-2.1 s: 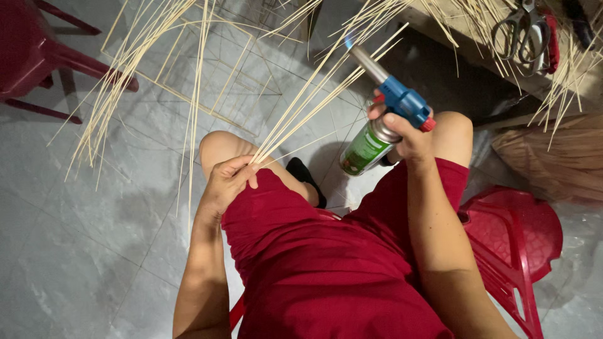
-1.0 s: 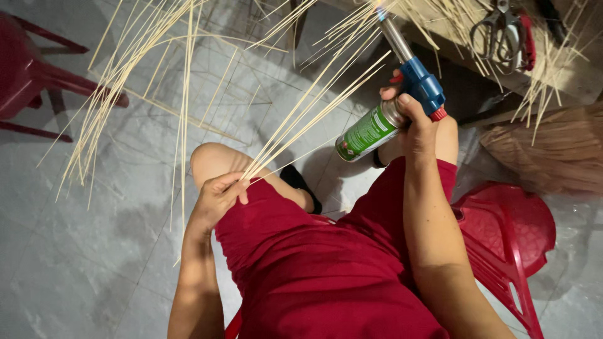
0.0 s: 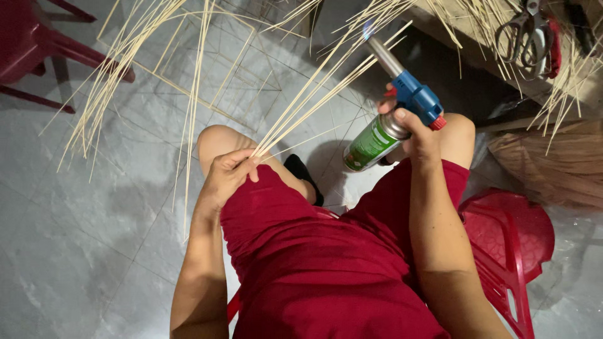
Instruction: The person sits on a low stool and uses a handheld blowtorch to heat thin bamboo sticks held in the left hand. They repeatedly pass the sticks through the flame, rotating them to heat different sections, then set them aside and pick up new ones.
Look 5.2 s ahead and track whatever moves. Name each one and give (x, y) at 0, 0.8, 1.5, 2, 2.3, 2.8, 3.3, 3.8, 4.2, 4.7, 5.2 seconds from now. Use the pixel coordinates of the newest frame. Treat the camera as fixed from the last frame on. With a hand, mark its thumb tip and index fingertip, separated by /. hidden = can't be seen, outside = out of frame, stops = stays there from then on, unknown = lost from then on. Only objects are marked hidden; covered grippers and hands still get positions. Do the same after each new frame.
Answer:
blue blowtorch with green gas canister: (396, 115) (371, 132) (370, 131) (361, 139) (377, 125) (403, 107) (394, 115) (367, 132) (389, 113) (390, 115) (381, 122)
bunch of thin bamboo sticks: (294, 113) (292, 111) (279, 108) (274, 107) (278, 106) (283, 101) (261, 89) (252, 86) (249, 89) (257, 93) (287, 103)
left hand: (257, 160)/(264, 153) (264, 148)/(273, 141) (258, 145)/(267, 139) (257, 143)/(265, 141) (256, 146)/(264, 145) (252, 152)/(262, 149) (245, 142)/(254, 140) (247, 129)/(256, 127) (242, 133)/(251, 133) (244, 143)/(253, 141) (261, 153)/(270, 152)
right hand: (397, 113)/(393, 86) (371, 133)/(362, 111) (367, 132)/(359, 110) (356, 146)/(347, 127) (377, 123)/(371, 102) (404, 105)/(402, 81) (393, 114)/(389, 91) (360, 136)/(352, 119) (387, 109)/(385, 86) (391, 108)/(389, 85) (378, 124)/(369, 100)

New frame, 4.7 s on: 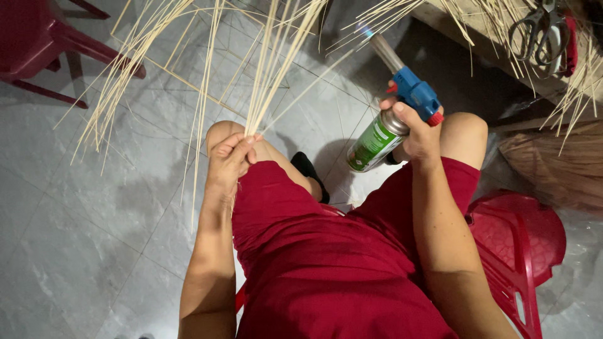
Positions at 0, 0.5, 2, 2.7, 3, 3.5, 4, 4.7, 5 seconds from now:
blue blowtorch with green gas canister: (398, 113) (388, 121) (380, 124) (378, 133) (374, 134) (378, 125) (371, 125) (388, 124) (392, 124)
bunch of thin bamboo sticks: (265, 89) (294, 100) (304, 79) (357, 127) (352, 130) (350, 123) (336, 122) (184, 63) (235, 62)
left hand: (251, 139)/(260, 138) (267, 149)/(276, 149) (287, 127)/(296, 125) (316, 154)/(320, 155) (313, 153)/(316, 153) (338, 173)/(333, 168) (333, 120)/(346, 107) (188, 68)/(207, 53) (233, 75)/(250, 71)
right hand: (398, 107)/(397, 83) (386, 122)/(377, 98) (379, 124)/(371, 100) (379, 133)/(364, 106) (376, 131)/(362, 113) (379, 121)/(366, 99) (372, 125)/(364, 103) (393, 124)/(378, 99) (397, 123)/(380, 97)

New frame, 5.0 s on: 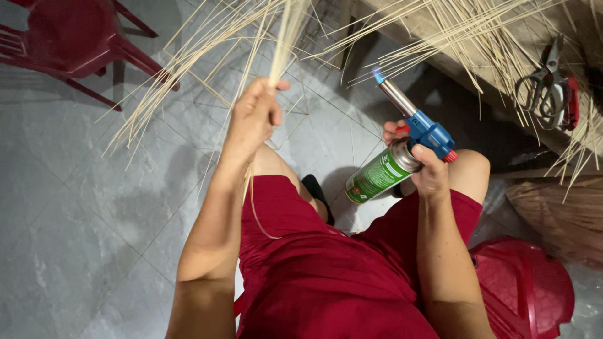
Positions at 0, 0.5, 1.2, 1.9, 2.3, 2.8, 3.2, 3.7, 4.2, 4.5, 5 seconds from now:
blue blowtorch with green gas canister: (411, 149) (400, 154) (395, 153) (391, 158) (405, 144) (404, 145) (400, 148) (403, 147) stops
bunch of thin bamboo sticks: (275, 75) (366, 126) (345, 127) (310, 107) (312, 108) (310, 111) stops
left hand: (271, 87)/(286, 85) (342, 149)/(348, 155) (321, 151)/(329, 152) (292, 135)/(299, 134) (292, 138)/(300, 136) (289, 140)/(297, 140) stops
right hand: (415, 148)/(401, 123) (402, 154)/(387, 129) (398, 155)/(386, 132) (391, 162)/(381, 141) (407, 144)/(400, 121) (407, 145)/(400, 122) (400, 150)/(392, 127) (403, 149)/(397, 124) (406, 139)/(400, 119) stops

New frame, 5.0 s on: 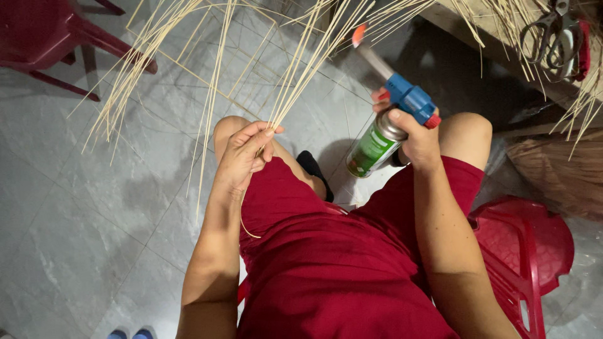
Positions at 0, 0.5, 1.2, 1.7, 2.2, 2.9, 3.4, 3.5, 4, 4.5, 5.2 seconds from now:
blue blowtorch with green gas canister: (394, 118) (390, 120) (398, 117) (421, 108) (424, 106) (411, 114) (394, 123) (402, 115) (405, 114) stops
bunch of thin bamboo sticks: (288, 96) (288, 97) (296, 99) (307, 102) (313, 106) (301, 103) (296, 103) (297, 103) (300, 104) (301, 104) (307, 106)
left hand: (269, 129)/(280, 131) (270, 130)/(281, 131) (271, 136)/(281, 135) (272, 146)/(282, 145) (275, 150)/(285, 149) (270, 144)/(279, 142) (270, 140)/(278, 138) (271, 141)/(280, 139) (272, 142)/(279, 137) (272, 142)/(279, 137) (274, 146)/(280, 141)
right hand: (393, 114)/(387, 92) (390, 117)/(383, 95) (398, 115)/(393, 90) (425, 102)/(423, 76) (429, 100)/(427, 75) (411, 112)/(407, 86) (392, 124)/(384, 97) (400, 115)/(395, 89) (404, 110)/(401, 87) (405, 111)/(401, 89) (408, 110)/(405, 85)

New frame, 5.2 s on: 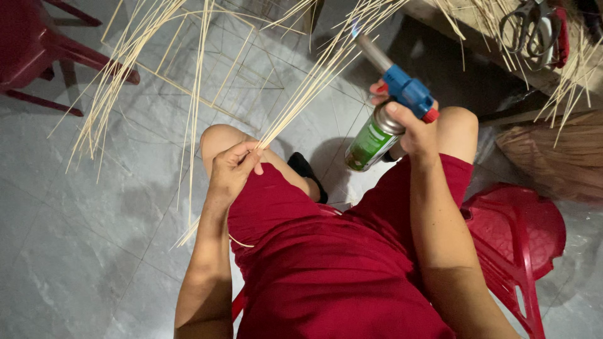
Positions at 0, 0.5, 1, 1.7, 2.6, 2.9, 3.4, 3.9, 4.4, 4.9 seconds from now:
blue blowtorch with green gas canister: (392, 110) (406, 99) (383, 118) (378, 118) (373, 125) (359, 136) (378, 120) (356, 139) (368, 127) (368, 125)
bunch of thin bamboo sticks: (292, 108) (298, 108) (292, 108) (285, 109) (279, 100) (274, 100) (267, 96) (279, 97) stops
left hand: (261, 151)/(267, 145) (263, 153)/(269, 149) (261, 149)/(268, 143) (261, 142)/(265, 135) (263, 133)/(272, 134) (262, 133)/(273, 135) (257, 131)/(267, 126) (266, 134)/(266, 123) (266, 134)/(266, 124) (267, 136)/(269, 127)
right hand: (391, 106)/(386, 81) (409, 91)/(409, 65) (382, 115)/(376, 91) (376, 118)/(368, 98) (368, 124)/(362, 102) (352, 141)/(342, 121) (377, 119)/(370, 97) (348, 146)/(337, 127) (364, 126)/(356, 107) (363, 126)/(354, 106)

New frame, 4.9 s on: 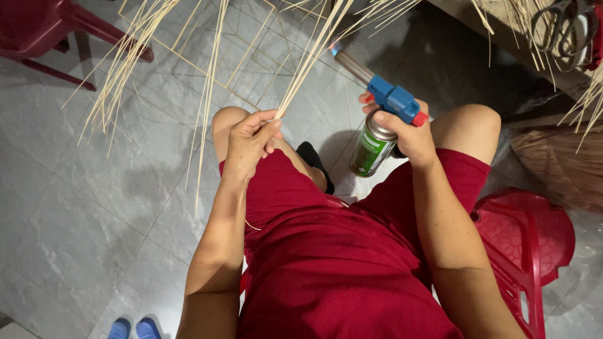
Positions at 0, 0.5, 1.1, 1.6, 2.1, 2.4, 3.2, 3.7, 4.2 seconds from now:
blue blowtorch with green gas canister: (384, 117) (407, 103) (397, 105) (404, 101) (410, 99) (370, 129) (415, 101) (464, 85) (469, 83)
bunch of thin bamboo sticks: (295, 85) (293, 87) (292, 85) (291, 86) (292, 85) (289, 83) (297, 61) outside outside
left hand: (279, 122)/(281, 113) (276, 125)/(279, 115) (275, 124)/(278, 115) (274, 123)/(278, 114) (275, 122)/(278, 113) (276, 119)/(279, 110) (286, 93)/(291, 84) outside outside
right hand: (379, 117)/(371, 96) (407, 94)/(406, 72) (395, 98)/(391, 78) (405, 94)/(403, 73) (411, 88)/(412, 68) (364, 132)/(356, 110) (415, 102)/(409, 75) (472, 82)/(470, 54) (470, 82)/(466, 59)

